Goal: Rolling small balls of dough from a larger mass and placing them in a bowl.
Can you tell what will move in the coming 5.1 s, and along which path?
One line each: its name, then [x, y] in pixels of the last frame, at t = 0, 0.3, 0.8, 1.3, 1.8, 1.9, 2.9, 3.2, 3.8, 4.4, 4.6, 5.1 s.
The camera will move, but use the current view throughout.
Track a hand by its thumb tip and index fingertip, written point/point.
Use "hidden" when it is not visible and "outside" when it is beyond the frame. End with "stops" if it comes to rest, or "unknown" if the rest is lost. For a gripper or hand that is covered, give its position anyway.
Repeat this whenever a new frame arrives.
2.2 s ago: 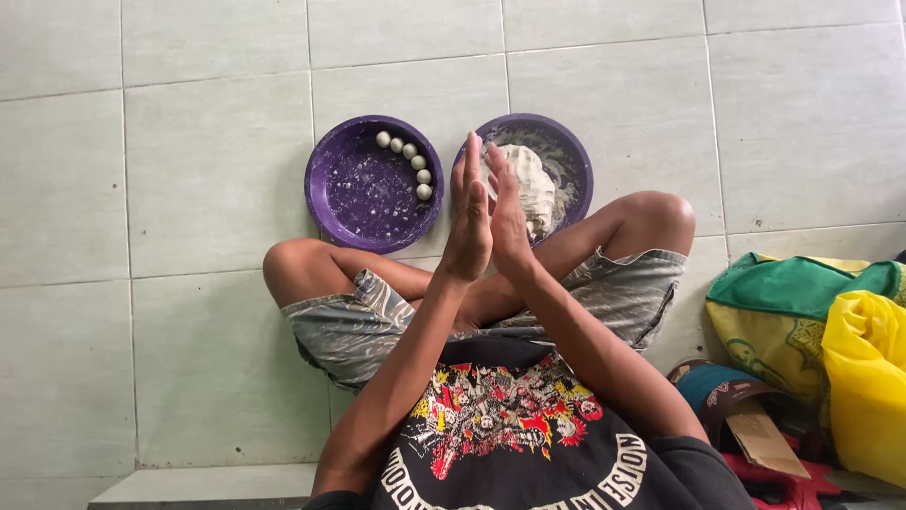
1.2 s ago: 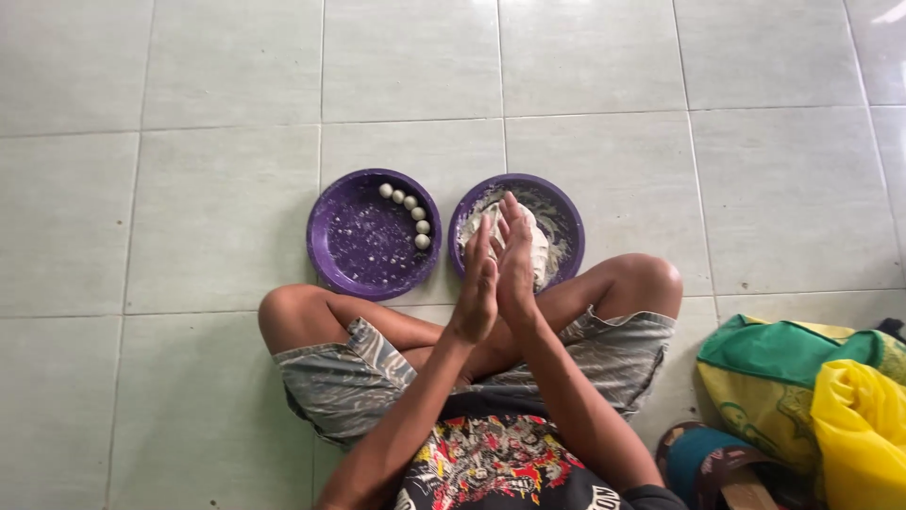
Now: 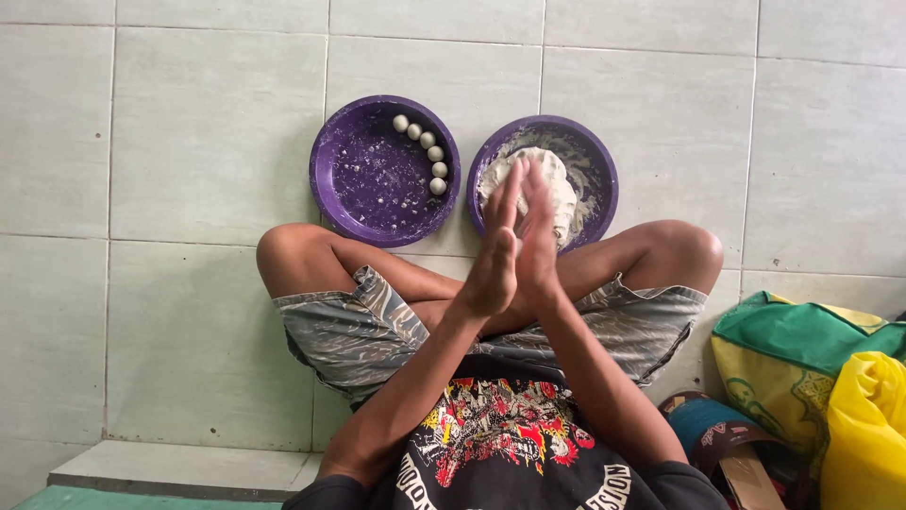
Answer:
small white dough ball: [511, 242] [513, 244] hidden hidden hidden [465, 232] [418, 203] [423, 203] [438, 149] stops
left hand: [504, 233]/[521, 160] [496, 233]/[504, 178] [490, 213]/[502, 152] [477, 198]/[473, 146] [453, 186]/[457, 133] [428, 171]/[428, 129] [430, 211]/[420, 194] [435, 212]/[424, 195] [435, 238]/[423, 221] [435, 235]/[427, 219] [444, 225]/[431, 219] [455, 221]/[448, 203]
right hand: [548, 193]/[533, 157] [578, 181]/[553, 132] [532, 211]/[510, 178] [506, 223]/[480, 193] [502, 220]/[464, 210] [485, 221]/[464, 208] [463, 218]/[457, 205] [462, 220]/[457, 209] [466, 219]/[461, 206] [534, 202]/[533, 186] [527, 216]/[529, 194] [515, 215]/[512, 206]

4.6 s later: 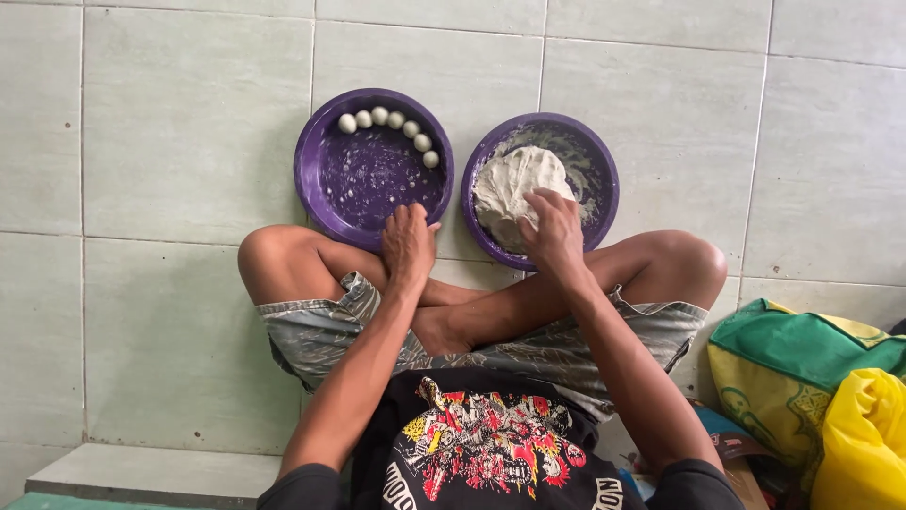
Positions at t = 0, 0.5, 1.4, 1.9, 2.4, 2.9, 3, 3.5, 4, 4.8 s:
small white dough ball: hidden hidden hidden hidden hidden hidden hidden [566, 190] [541, 215] [480, 225]
left hand: [437, 226]/[424, 219] [448, 222]/[441, 203] [451, 223]/[445, 202] [451, 223]/[446, 203] [451, 222]/[445, 202] [452, 222]/[446, 202] [452, 222]/[446, 202] [451, 223]/[444, 203] [449, 214]/[438, 198] [484, 201]/[492, 233]
right hand: [523, 219]/[526, 196] [510, 217]/[507, 208] [525, 211]/[529, 202] [519, 227]/[518, 224] [501, 213]/[529, 215] [532, 232]/[534, 210] [518, 235]/[522, 207] [538, 184]/[546, 184] [549, 179]/[526, 183] [552, 194]/[522, 182]

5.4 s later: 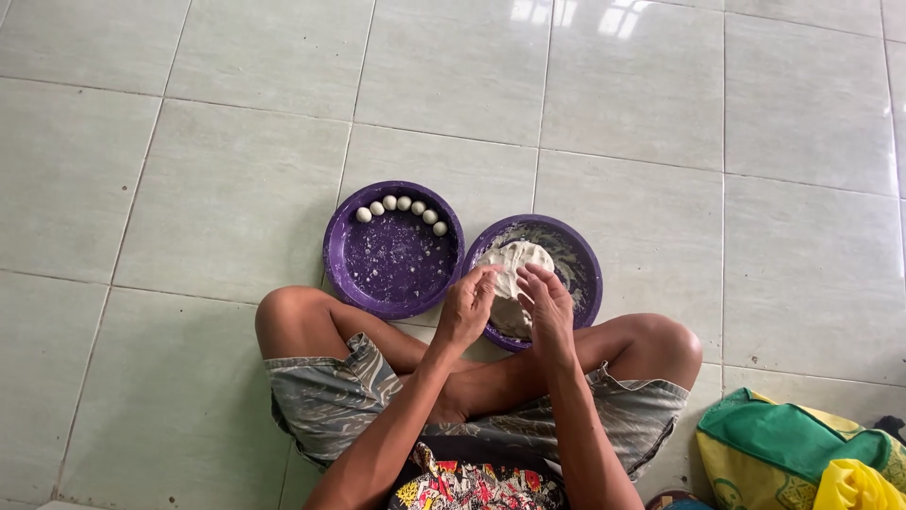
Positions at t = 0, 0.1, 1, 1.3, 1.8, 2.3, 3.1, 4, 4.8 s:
left hand: [495, 273]/[504, 268] [501, 271]/[507, 261] [541, 307]/[539, 256] [534, 309]/[528, 254] [524, 287]/[530, 232] [510, 281]/[514, 235] [512, 290]/[518, 240] [531, 323]/[535, 264] [522, 323]/[529, 269]
right hand: [527, 275]/[525, 263] [534, 269]/[527, 257] [565, 264]/[541, 237] [587, 271]/[568, 233] [584, 271]/[568, 230] [574, 271]/[560, 235] [550, 281]/[529, 244] [572, 271]/[557, 237] [577, 280]/[554, 249]

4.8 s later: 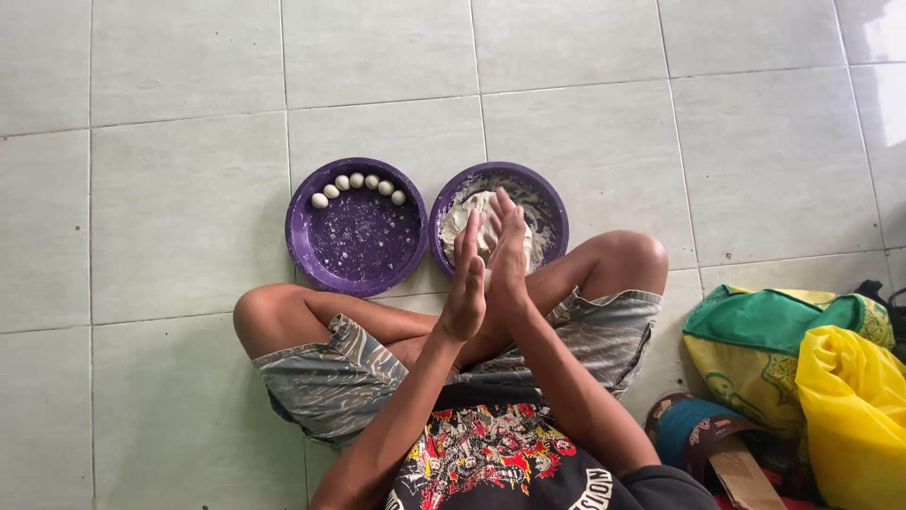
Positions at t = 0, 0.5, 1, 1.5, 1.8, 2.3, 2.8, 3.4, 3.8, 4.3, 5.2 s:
small white dough ball: hidden hidden [484, 270] [421, 239] [431, 234] [444, 230] [451, 228] [450, 230] [447, 231] stops
left hand: [475, 263]/[477, 212] [488, 269]/[490, 223] [487, 266]/[495, 233] [434, 229]/[434, 220] [443, 230]/[439, 216] [458, 226]/[450, 210] [463, 226]/[456, 209] [461, 228]/[454, 211] [459, 228]/[452, 212] stops
right hand: [522, 210]/[501, 188] [539, 202]/[523, 182] [536, 197]/[521, 178] [467, 234]/[480, 236] [483, 229]/[482, 235] [480, 233]/[487, 241] [485, 234]/[494, 241] [492, 234]/[492, 239] [496, 235]/[504, 240] [500, 234]/[508, 244] [481, 232]/[496, 243]

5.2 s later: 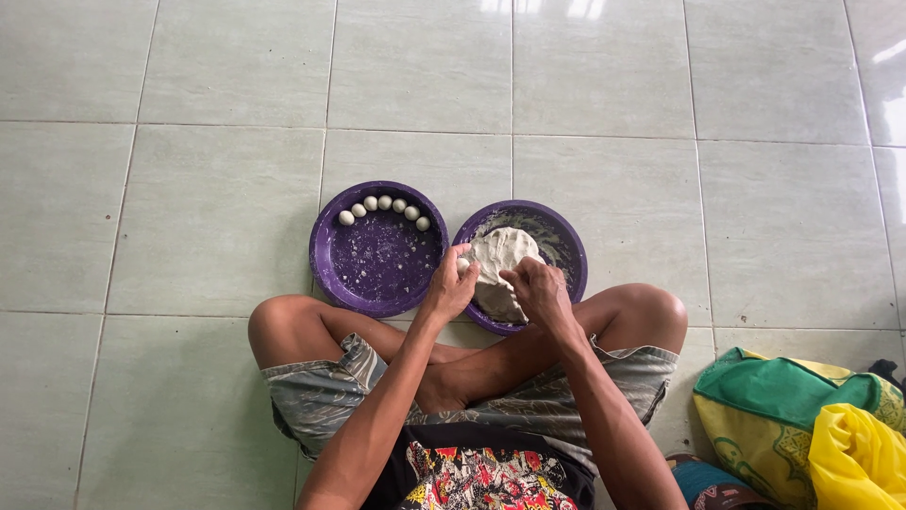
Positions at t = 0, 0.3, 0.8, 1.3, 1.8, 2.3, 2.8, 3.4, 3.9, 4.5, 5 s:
right hand: [503, 270]/[516, 282] [510, 274]/[509, 277] [510, 259]/[523, 279] [506, 281]/[504, 271] [512, 259]/[519, 283] [503, 275]/[500, 270] [514, 252]/[523, 282] [504, 261]/[506, 258] [510, 275]/[501, 261] [511, 251]/[521, 283] [525, 258]/[510, 252]

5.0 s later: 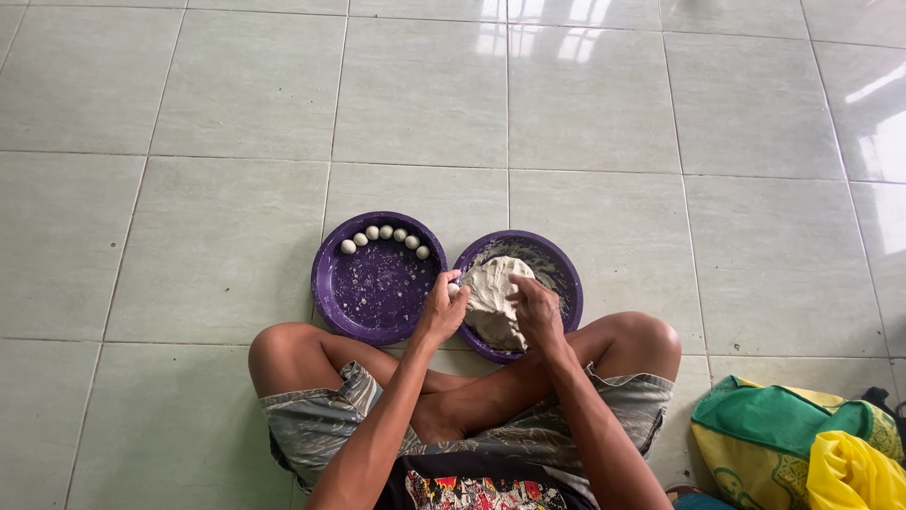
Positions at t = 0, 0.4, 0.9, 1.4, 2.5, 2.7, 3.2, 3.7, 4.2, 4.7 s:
left hand: [466, 289]/[459, 274] [466, 287]/[460, 272] [457, 272]/[461, 275] [510, 290]/[506, 253] [484, 301]/[478, 262] [473, 283]/[465, 247] [467, 281]/[460, 244] [497, 307]/[498, 257] [459, 290]/[458, 246] [483, 304]/[474, 261]
right hand: [523, 286]/[508, 281] [507, 276]/[521, 306] [508, 289]/[510, 272] [502, 285]/[485, 263] [504, 282]/[481, 263] [509, 289]/[487, 264] [528, 266]/[506, 239] [484, 270]/[463, 266] [486, 286]/[470, 260] unknown

